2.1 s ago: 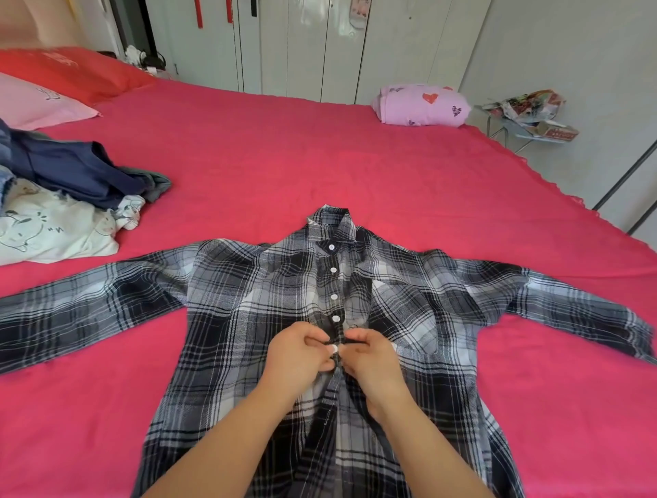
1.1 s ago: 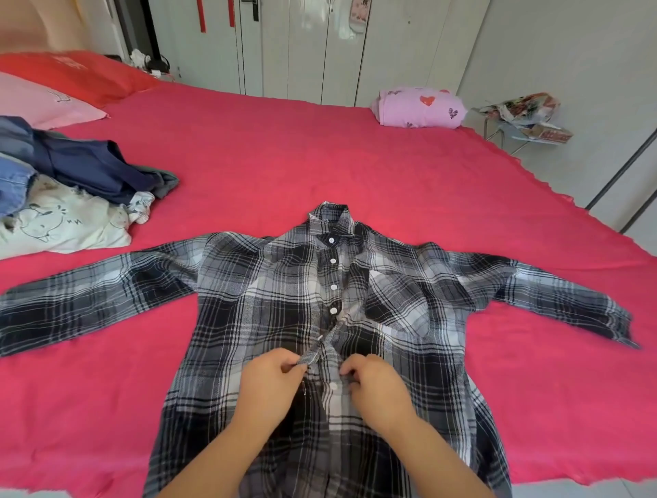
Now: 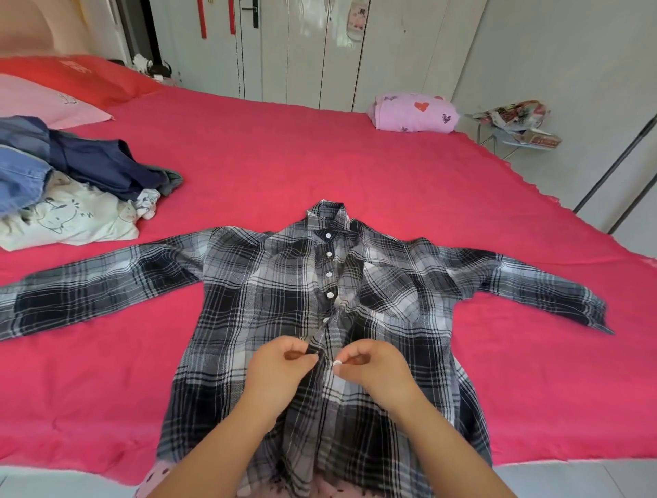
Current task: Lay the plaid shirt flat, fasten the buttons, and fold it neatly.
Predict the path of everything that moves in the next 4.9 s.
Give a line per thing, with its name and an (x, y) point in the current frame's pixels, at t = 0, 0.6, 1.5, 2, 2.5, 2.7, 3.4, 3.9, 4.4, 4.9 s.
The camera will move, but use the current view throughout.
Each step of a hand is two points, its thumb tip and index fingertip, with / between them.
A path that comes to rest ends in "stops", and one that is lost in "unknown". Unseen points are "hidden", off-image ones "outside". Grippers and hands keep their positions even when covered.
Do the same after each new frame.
black and gray plaid shirt: (325, 329) (326, 326) (326, 326) (326, 323) (327, 324) (327, 325) (327, 329) (328, 320) (328, 296) (343, 289)
left hand: (317, 349)/(313, 345) (325, 349)/(326, 335) (320, 351)/(325, 338) (328, 344)/(328, 335) (323, 344)/(321, 336) (326, 348)/(326, 342) (325, 355)/(326, 344) (352, 331)/(359, 315) (384, 278)/(381, 258) (431, 285)/(424, 265)
right hand: (329, 366)/(334, 364) (328, 356)/(329, 354) (330, 366)/(332, 355) (327, 337)/(328, 343) (331, 343)/(333, 329) (331, 337)/(334, 324) (344, 353)/(348, 334) (362, 383)/(362, 379) (446, 276)/(445, 267) (554, 289)/(565, 271)

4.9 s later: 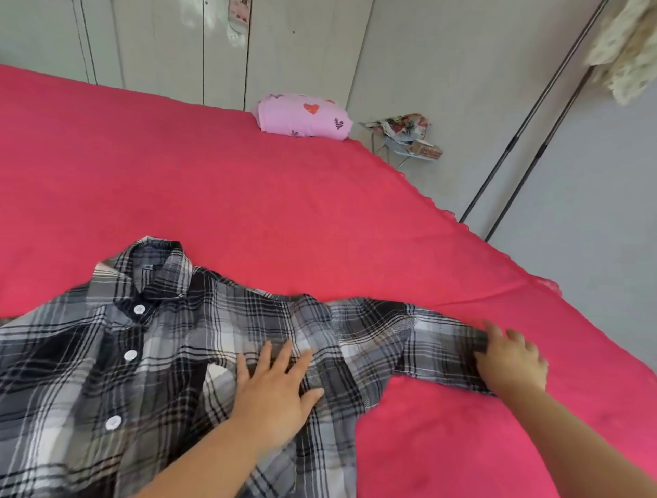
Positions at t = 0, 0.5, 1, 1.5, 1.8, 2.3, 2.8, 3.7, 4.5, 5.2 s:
black and gray plaid shirt: (169, 411) (169, 411) (123, 444) (77, 489) outside (104, 444) (83, 476) outside outside outside
left hand: (321, 381)/(311, 340) (320, 373)/(304, 335) (211, 254)/(226, 275) outside outside outside outside outside unknown
right hand: (480, 351)/(487, 322) (466, 311)/(460, 292) (174, 338)/(179, 262) (286, 437)/(266, 395) (271, 412)/(254, 394) (289, 309)/(278, 308) (264, 344)/(276, 313) (54, 471)/(132, 393) outside outside

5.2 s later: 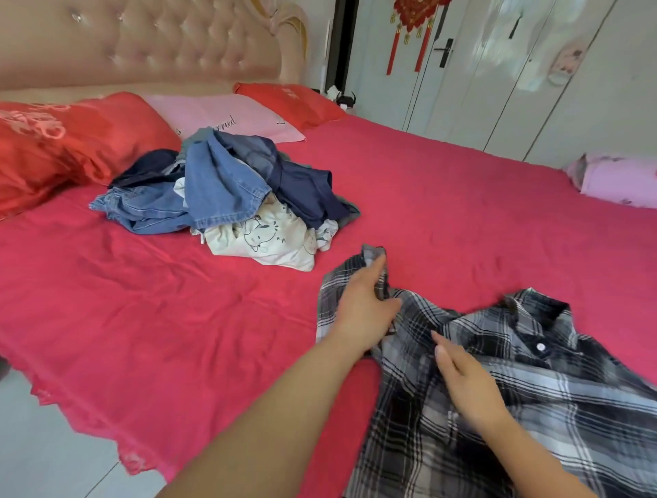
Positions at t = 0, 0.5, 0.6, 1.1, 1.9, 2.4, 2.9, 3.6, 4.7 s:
black and gray plaid shirt: (503, 411) (557, 467) (573, 481) (558, 489) (547, 448) (518, 396) (516, 388) (519, 388) (519, 382)
left hand: (398, 296)/(382, 247) outside/(648, 350) (598, 453)/(605, 356) (423, 376)/(441, 332) (482, 343)/(466, 320) (456, 314)/(446, 311) (451, 290)/(441, 298) (439, 277)/(428, 277) (492, 301)/(487, 299)
right hand: (435, 341)/(430, 329) (648, 377)/(618, 374) outside outside outside/(629, 433) (649, 374)/(646, 359) (610, 373)/(619, 372) (652, 374)/(655, 376) (574, 342)/(579, 340)

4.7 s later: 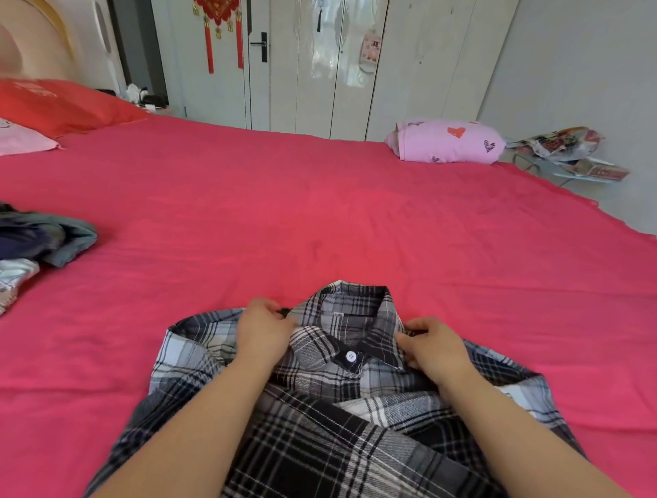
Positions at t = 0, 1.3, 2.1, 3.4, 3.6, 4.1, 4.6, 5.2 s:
black and gray plaid shirt: (344, 421) hidden outside outside outside outside outside outside
left hand: (290, 313)/(284, 311) outside (155, 467)/(176, 402) outside/(236, 433) outside (152, 393)/(137, 364) (125, 435)/(102, 444) unknown
right hand: (395, 333)/(403, 326) outside outside/(597, 481) outside/(466, 474) outside (593, 490)/(564, 437) (575, 475)/(583, 471) unknown

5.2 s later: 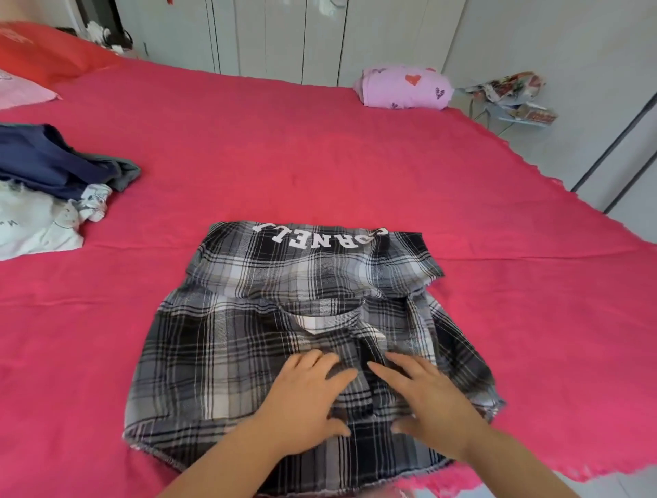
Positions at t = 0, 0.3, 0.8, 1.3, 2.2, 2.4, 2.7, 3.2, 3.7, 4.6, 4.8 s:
black and gray plaid shirt: (313, 344) (319, 346) (318, 349) (315, 352) (317, 359) (315, 359) (317, 331) (320, 262) (319, 269) (314, 275) (317, 279)
left hand: (354, 420)/(358, 356) (349, 373)/(352, 372) (300, 482)/(319, 395) (172, 392)/(216, 345) outside/(252, 416) (187, 453)/(245, 400) (178, 399)/(226, 385) (221, 203)/(237, 208) (260, 223)/(249, 206) (270, 253)/(256, 229) (262, 262)/(244, 237)
right hand: (387, 417)/(367, 353) (413, 384)/(404, 385) (415, 422)/(408, 377) (486, 404)/(455, 375) outside/(414, 422) (471, 480)/(423, 416) (489, 419)/(442, 385) (452, 237)/(429, 226) (400, 235)/(400, 232) (372, 258)/(375, 239) (386, 265)/(390, 246)

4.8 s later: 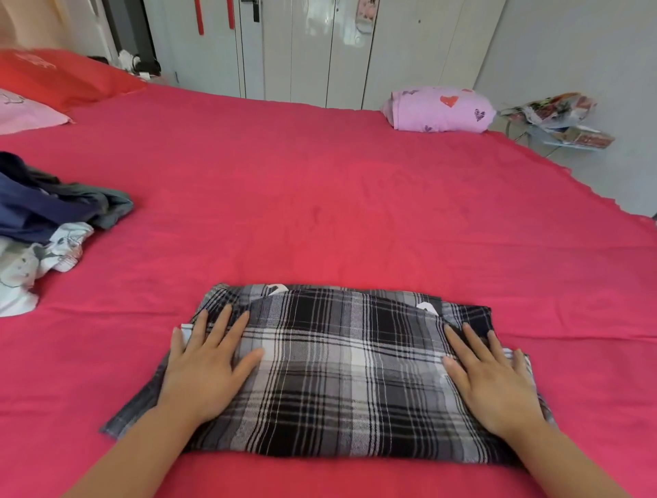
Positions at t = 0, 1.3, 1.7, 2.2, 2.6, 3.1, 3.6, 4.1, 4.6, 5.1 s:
black and gray plaid shirt: (347, 373) (349, 372) (263, 367) (264, 353) (244, 354) (238, 353) (243, 352) (238, 361) (235, 367) (249, 371)
left hand: (267, 349)/(247, 301) (338, 359)/(328, 323) (234, 305)/(263, 304) (209, 341)/(218, 333) (184, 292)/(171, 297) (178, 270)/(179, 270) (198, 260)/(192, 273) (186, 269)/(186, 255) (218, 343)/(233, 291) (278, 314)/(269, 271)
right hand: (454, 361)/(449, 319) (476, 320)/(480, 275) (282, 285)/(281, 239) (159, 421)/(158, 394) (192, 366)/(185, 318) (166, 406)/(146, 387) (155, 459)/(163, 442) (150, 433)/(116, 403) (241, 327)/(259, 294) (274, 286)/(277, 257)

